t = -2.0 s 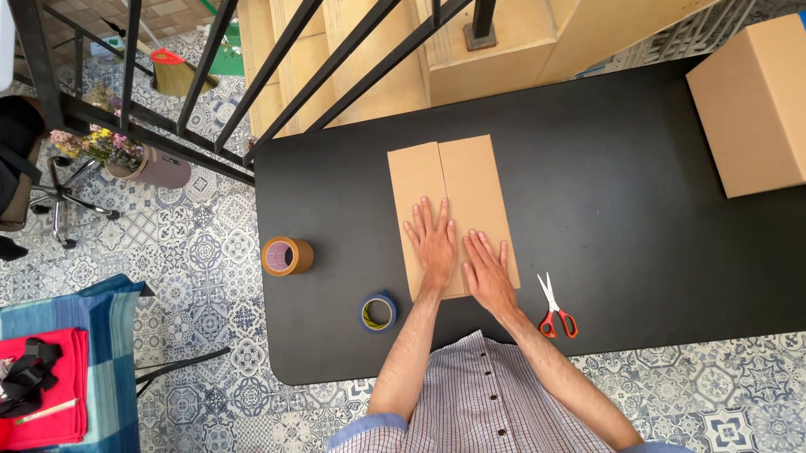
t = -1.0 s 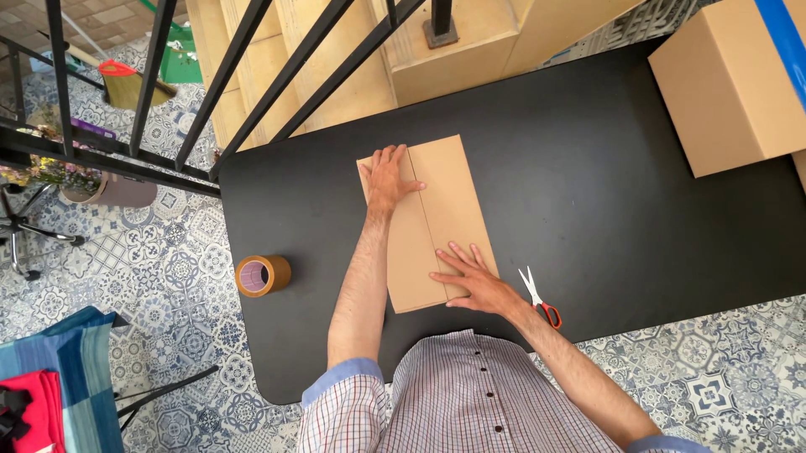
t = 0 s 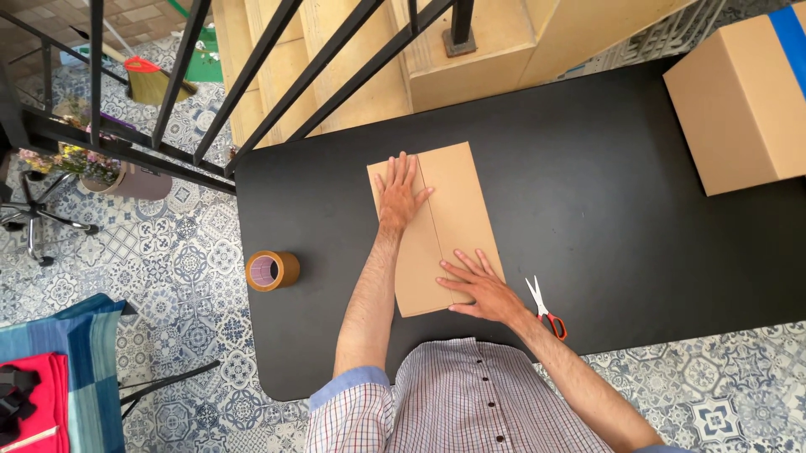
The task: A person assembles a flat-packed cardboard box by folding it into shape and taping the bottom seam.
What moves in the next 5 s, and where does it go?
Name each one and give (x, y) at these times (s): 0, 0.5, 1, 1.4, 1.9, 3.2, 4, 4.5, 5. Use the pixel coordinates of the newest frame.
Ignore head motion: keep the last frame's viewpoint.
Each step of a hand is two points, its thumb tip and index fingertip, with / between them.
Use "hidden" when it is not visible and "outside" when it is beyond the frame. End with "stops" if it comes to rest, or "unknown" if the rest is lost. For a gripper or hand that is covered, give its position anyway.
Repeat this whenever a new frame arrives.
brown cardboard box: (436, 228) (437, 242) (413, 261) (420, 280) (427, 285) (410, 316) stops
blue tape roll: (367, 325) (367, 325) (367, 325) (367, 325) (361, 321) (427, 231) (427, 235) stops
left hand: (434, 189)/(416, 157) (438, 242)/(432, 215) (394, 339)/(372, 326) (388, 332)/(378, 326) (377, 328)/(372, 323) (436, 247)/(437, 240) (438, 249)/(437, 238) (439, 252)/(440, 247) (439, 250)/(437, 239)
right hand: (447, 310)/(436, 282) (448, 310)/(435, 280) (448, 309)/(434, 283) (448, 311)/(435, 284) (448, 311)/(434, 284) (448, 304)/(441, 286) (421, 202)/(421, 202) (425, 212)/(426, 207) (425, 211)/(426, 209)

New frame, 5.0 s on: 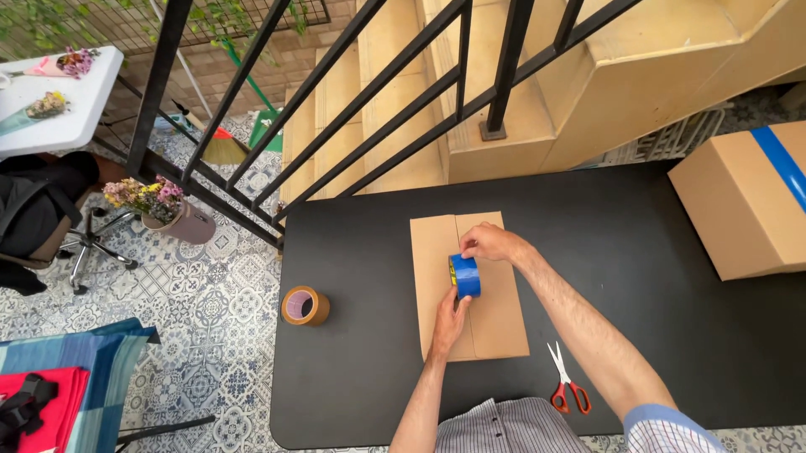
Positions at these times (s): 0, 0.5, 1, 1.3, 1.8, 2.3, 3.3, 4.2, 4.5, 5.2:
blue tape roll: (465, 276) (465, 276) (463, 274) (462, 272) (462, 268) (465, 271) (468, 305) (466, 287) stops
left hand: (469, 297)/(467, 288) (470, 296)/(470, 290) (464, 292)/(465, 288) (463, 287)/(466, 288) (462, 277)/(464, 284) (476, 291)/(468, 278) (470, 313)/(481, 325) (466, 292)/(476, 312) (465, 293)/(481, 312) (461, 275)/(476, 295)
right hand: (460, 258)/(461, 256) (463, 256)/(465, 257) (461, 252)/(465, 254) (461, 254)/(466, 255) (461, 252)/(468, 253) (463, 235)/(469, 238) (468, 251)/(474, 253) (461, 225)/(465, 228) (455, 225)/(460, 228) (451, 235)/(452, 239)

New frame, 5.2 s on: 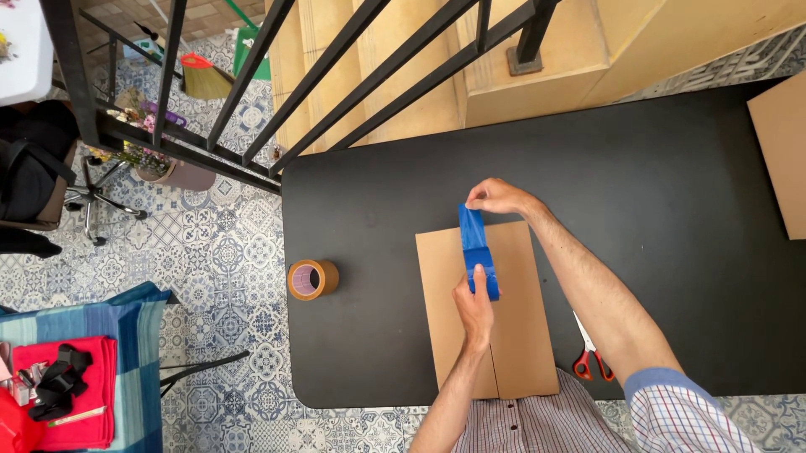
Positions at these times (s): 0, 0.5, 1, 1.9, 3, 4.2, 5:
left hand: (480, 266)/(497, 288) (477, 253)/(496, 280) (484, 249)/(495, 272) (493, 281)/(497, 288) (496, 278)/(499, 287) (476, 276)/(491, 277) (501, 342)/(487, 307)
right hand: (467, 206)/(468, 208) (466, 206)/(466, 209) (466, 211)/(467, 216) (465, 232)/(464, 226) (475, 187)/(461, 213) (526, 292)/(509, 286) (477, 284)/(472, 278)

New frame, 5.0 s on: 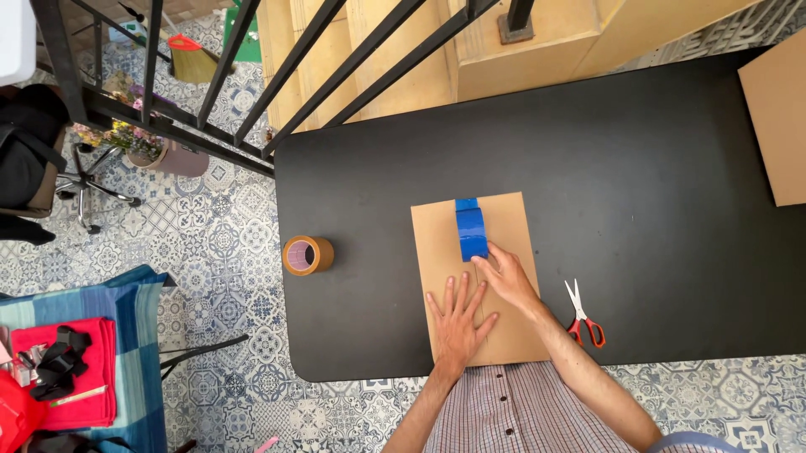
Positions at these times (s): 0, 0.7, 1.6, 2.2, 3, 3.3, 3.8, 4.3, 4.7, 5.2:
brown cardboard box: (480, 281) (480, 280) (485, 261) (479, 247) (484, 240) (481, 231) (478, 224) (479, 219) (477, 210) (475, 206)
blue tape roll: (472, 235) (481, 275) (486, 253) (486, 272) (491, 273) (494, 283) (496, 302) (501, 298) (507, 314) (506, 332)
left hand: (498, 314)/(483, 281) (497, 315)/(485, 288) (500, 347)/(506, 308) (499, 335)/(502, 298) (497, 327)/(495, 296) (496, 318)/(492, 287) (490, 313)/(488, 281) (494, 310)/(492, 275) (493, 300)/(490, 268) (485, 292)/(485, 265)
right hand: (473, 257)/(468, 252) (486, 279)/(476, 276) (484, 269)/(481, 254) (490, 271)/(485, 272) (488, 279)/(491, 280) (497, 278)/(494, 288) (500, 286)/(507, 310) (495, 307)/(504, 305) (494, 307)/(502, 317) (500, 318)/(502, 334)

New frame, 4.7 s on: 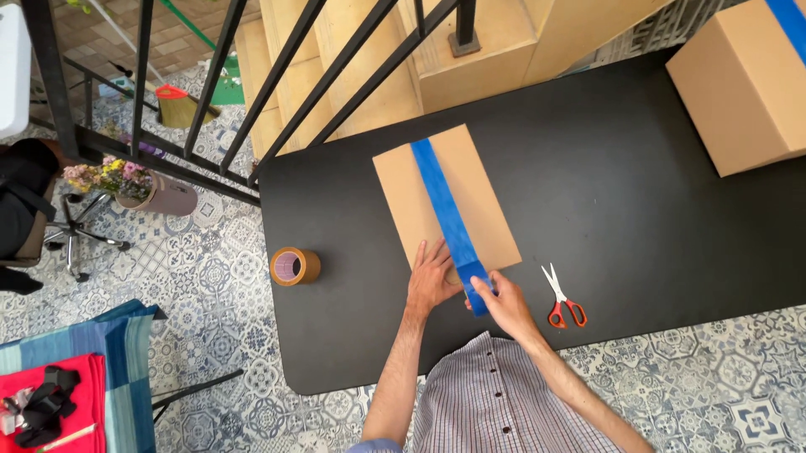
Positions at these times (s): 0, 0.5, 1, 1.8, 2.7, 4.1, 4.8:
blue tape roll: (477, 288) (478, 305) (478, 310) (484, 325) (486, 327) (472, 294) (475, 293)
left hand: (469, 286)/(463, 256) (462, 280)/(459, 255) (462, 283)/(460, 253) (460, 281)/(460, 251) (455, 279)/(447, 244) (474, 281)/(443, 246) (457, 277)/(447, 270)
right hand: (464, 282)/(474, 293) (470, 290)/(475, 307) (470, 314)/(475, 313) (472, 310)/(482, 327) (480, 311)/(486, 327) (470, 297)/(478, 304) (552, 326)/(566, 319)

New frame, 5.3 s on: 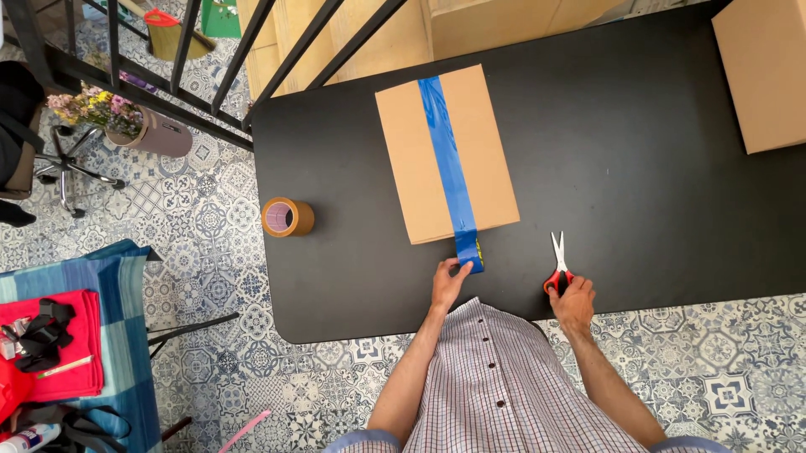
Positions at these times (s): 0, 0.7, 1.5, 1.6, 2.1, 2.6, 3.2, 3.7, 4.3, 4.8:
blue tape roll: (470, 255) (468, 261) (467, 263) (466, 263) (466, 263) (466, 264) (450, 287) (393, 278) (379, 281) (376, 281)
red-handled scissors: (562, 268) (531, 283) (505, 245) (502, 245) (495, 247) (492, 250) (514, 270) (557, 268) stops
left hand: (473, 264)/(463, 261) (471, 267)/(468, 269) (469, 266)/(467, 269) (469, 266)/(467, 269) (469, 267)/(466, 270) (467, 267)/(465, 270) (455, 294)/(446, 297) (407, 288)/(399, 287) (409, 288)/(387, 285) (434, 232)/(436, 210)
right hand: (549, 288)/(571, 283) (540, 300)/(536, 284) (518, 274)/(520, 241) (514, 273)/(516, 243) (512, 269)/(515, 248) (511, 267)/(514, 252) (522, 301)/(528, 281) (555, 286)/(572, 279) (468, 255)/(472, 248) (467, 255)/(471, 252)

